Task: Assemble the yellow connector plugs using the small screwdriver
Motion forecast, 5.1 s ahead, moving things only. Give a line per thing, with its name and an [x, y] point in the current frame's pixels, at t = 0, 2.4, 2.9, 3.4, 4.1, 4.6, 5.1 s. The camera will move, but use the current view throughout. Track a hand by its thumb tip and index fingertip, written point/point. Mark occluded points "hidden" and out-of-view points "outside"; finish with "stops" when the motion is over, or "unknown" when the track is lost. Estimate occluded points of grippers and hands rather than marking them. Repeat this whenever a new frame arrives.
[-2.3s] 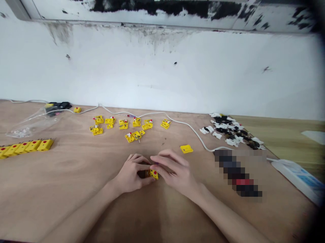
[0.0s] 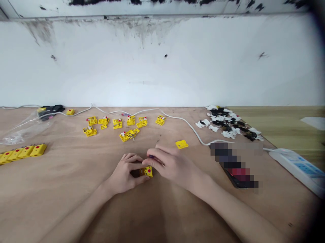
open yellow connector plug with red dot: [147, 172] [146, 167] [146, 167] [146, 167] [149, 156] stops
small screwdriver with red and blue handle: [151, 157] hidden hidden [247, 144] [182, 146] [170, 139] [166, 138]

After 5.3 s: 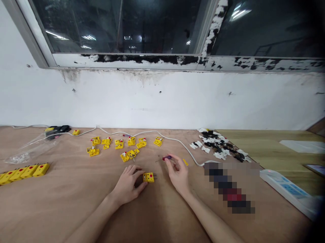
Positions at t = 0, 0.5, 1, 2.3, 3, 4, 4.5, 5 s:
small screwdriver with red and blue handle: [165, 159] [164, 160] [160, 165] [158, 167] [157, 168] [163, 166] [161, 167] [159, 167]
left hand: [146, 183]/[147, 173] [145, 180]/[144, 165] [143, 175]/[144, 177] [141, 179]/[143, 181] [142, 179]/[142, 181] [147, 184]/[150, 173] [146, 186]/[154, 179] [146, 185]/[154, 179]
right hand: [166, 160]/[167, 155] [169, 160]/[171, 155] [166, 162]/[166, 158] [163, 164]/[164, 160] [161, 166]/[162, 161] [165, 163]/[167, 156] [163, 166]/[164, 158] [162, 167]/[161, 158]

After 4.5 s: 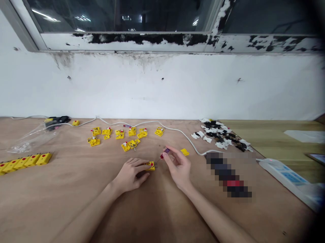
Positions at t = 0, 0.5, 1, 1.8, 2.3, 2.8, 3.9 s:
left hand: [148, 174]/[155, 167] [147, 173]/[155, 167] [147, 173]/[155, 167] [147, 173]/[155, 167] [147, 172]/[155, 166] [153, 168]/[154, 170] [152, 169]/[154, 168]
right hand: [165, 155]/[165, 147] [164, 156]/[163, 147] [162, 157]/[159, 149] [164, 159]/[159, 154] [166, 158]/[163, 154] [165, 158]/[162, 154] [165, 156]/[161, 153]

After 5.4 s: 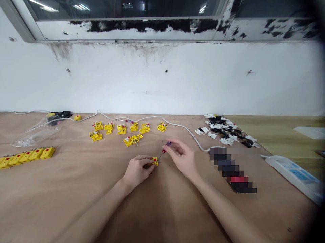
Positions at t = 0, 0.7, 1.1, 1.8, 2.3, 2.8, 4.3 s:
right hand: [165, 147]/[165, 141] [165, 147]/[166, 142] [167, 148]/[168, 142] [169, 150]/[168, 144] [165, 152]/[163, 144] [161, 154]/[155, 147] [162, 154]/[155, 147]

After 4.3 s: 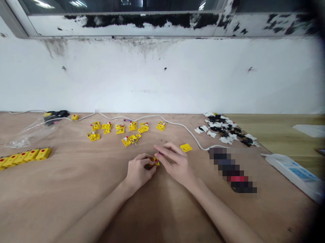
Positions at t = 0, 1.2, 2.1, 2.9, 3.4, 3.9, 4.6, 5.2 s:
right hand: [161, 155]/[154, 147] [161, 153]/[153, 142] [162, 152]/[158, 148] [166, 155]/[157, 153] [164, 156]/[165, 157] [164, 158]/[158, 154] [162, 158]/[162, 158] [162, 157]/[165, 157]

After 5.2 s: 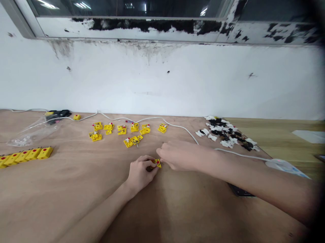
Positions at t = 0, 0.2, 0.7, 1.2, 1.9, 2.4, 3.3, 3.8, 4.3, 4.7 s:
small screwdriver with red and blue handle: [161, 160] [161, 160] [161, 159] [163, 160] [174, 152] [170, 158] stops
flat yellow connector cover: [187, 150] [187, 150] [187, 150] [187, 150] [187, 150] [187, 150] [190, 154] [183, 149] [180, 150] [180, 151]
left hand: [156, 167]/[157, 170] [157, 166]/[157, 169] [156, 167]/[157, 169] [156, 166]/[157, 167] [152, 168]/[149, 161] [154, 172]/[161, 162] [156, 174]/[153, 165] stops
right hand: [165, 159]/[167, 160] [164, 159]/[162, 157] [163, 159]/[168, 159] [165, 156]/[167, 160] [174, 153]/[171, 152] [173, 157]/[169, 154] [187, 150]/[183, 151] [183, 149]/[180, 150] [189, 155]/[181, 144] [189, 155]/[179, 143]

